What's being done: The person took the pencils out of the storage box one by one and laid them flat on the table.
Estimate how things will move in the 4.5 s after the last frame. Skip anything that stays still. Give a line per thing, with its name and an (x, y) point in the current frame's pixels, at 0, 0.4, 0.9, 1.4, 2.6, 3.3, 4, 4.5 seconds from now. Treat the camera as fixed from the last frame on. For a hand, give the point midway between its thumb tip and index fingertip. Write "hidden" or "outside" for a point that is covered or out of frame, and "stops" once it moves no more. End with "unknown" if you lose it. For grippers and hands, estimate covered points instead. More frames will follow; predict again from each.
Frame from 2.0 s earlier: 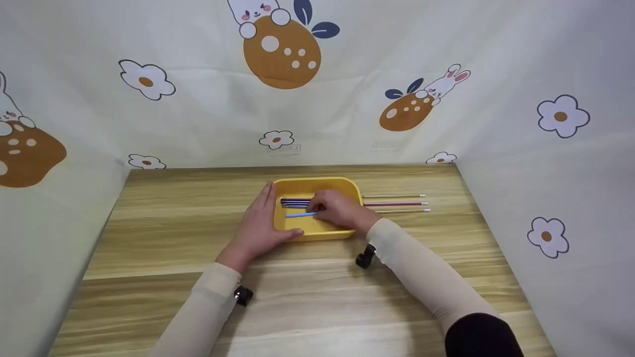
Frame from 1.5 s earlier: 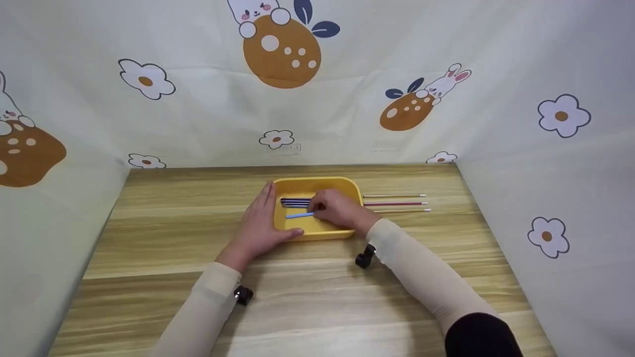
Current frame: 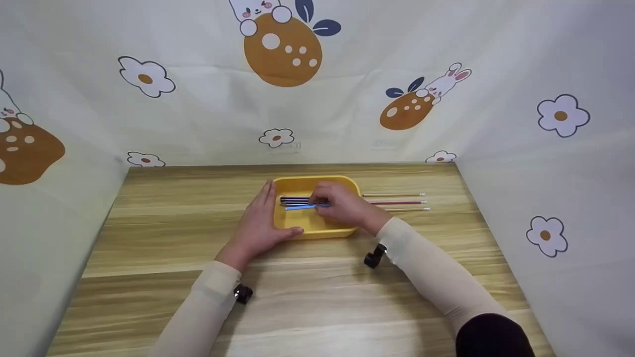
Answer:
light blue mechanical pencil: (316, 206) (324, 204) (346, 196) (371, 196) (398, 207) (400, 215) stops
right hand: (309, 211) (318, 208) (340, 201) (363, 200) (395, 208) (392, 217) stops

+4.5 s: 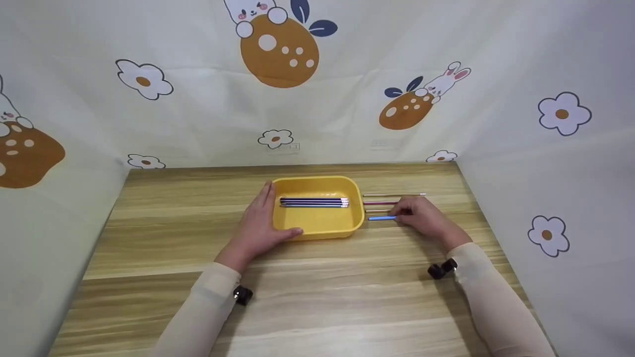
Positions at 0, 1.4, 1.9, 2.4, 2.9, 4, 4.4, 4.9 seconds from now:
right hand: (388, 219) (380, 214) (356, 201) (324, 205) (312, 210) (309, 212) stops

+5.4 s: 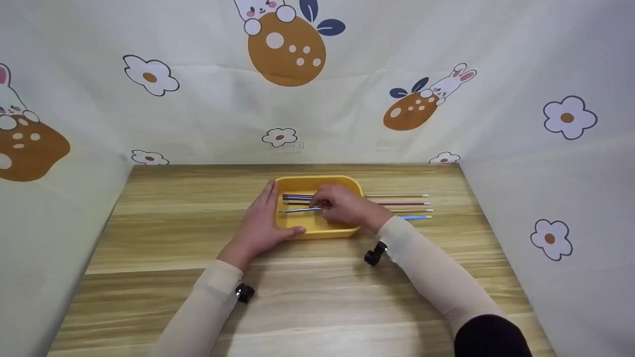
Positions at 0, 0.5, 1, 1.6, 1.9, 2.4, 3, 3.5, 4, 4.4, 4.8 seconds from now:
blue pencil with eraser: (316, 209) (321, 208) (335, 204) (357, 205) (367, 206) (384, 208) (399, 213) (402, 217) (404, 221) stops
right hand: (313, 213) (320, 212) (335, 207) (357, 210) (367, 210) (384, 212) (399, 217) (404, 220) (403, 223) (404, 227) (402, 228)

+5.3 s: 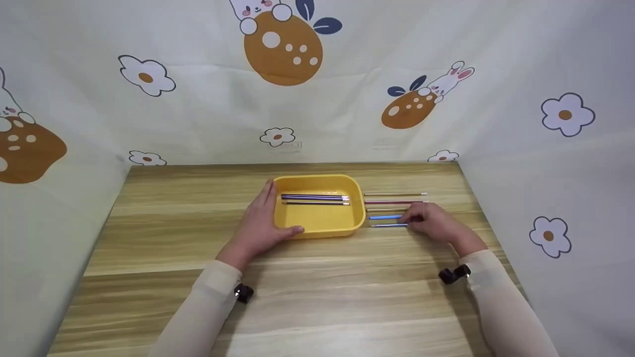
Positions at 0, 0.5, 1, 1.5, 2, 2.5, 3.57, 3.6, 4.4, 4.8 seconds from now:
right hand: (400, 227) (400, 228) (398, 227) (391, 217) (365, 203) (334, 202) (309, 208) stops

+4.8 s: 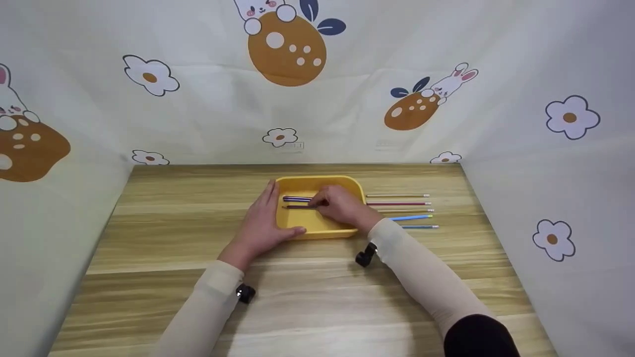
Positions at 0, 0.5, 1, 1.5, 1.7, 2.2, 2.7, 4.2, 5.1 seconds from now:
black pencil with eraser: (316, 208) (314, 207) (319, 209) (329, 210) (334, 212) (352, 216) (372, 220) (404, 231) (407, 232)
right hand: (309, 211) (309, 213) (316, 214) (325, 215) (330, 216) (350, 220) (369, 224) (397, 234) (401, 235)

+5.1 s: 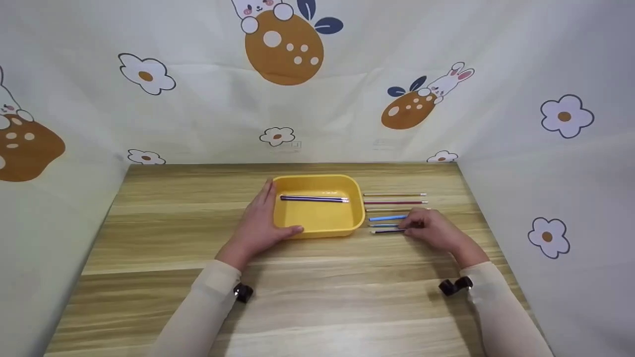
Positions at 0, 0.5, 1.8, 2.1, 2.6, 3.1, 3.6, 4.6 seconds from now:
right hand: (398, 234) (398, 235) (382, 219) (361, 206) (324, 205) (310, 204) stops

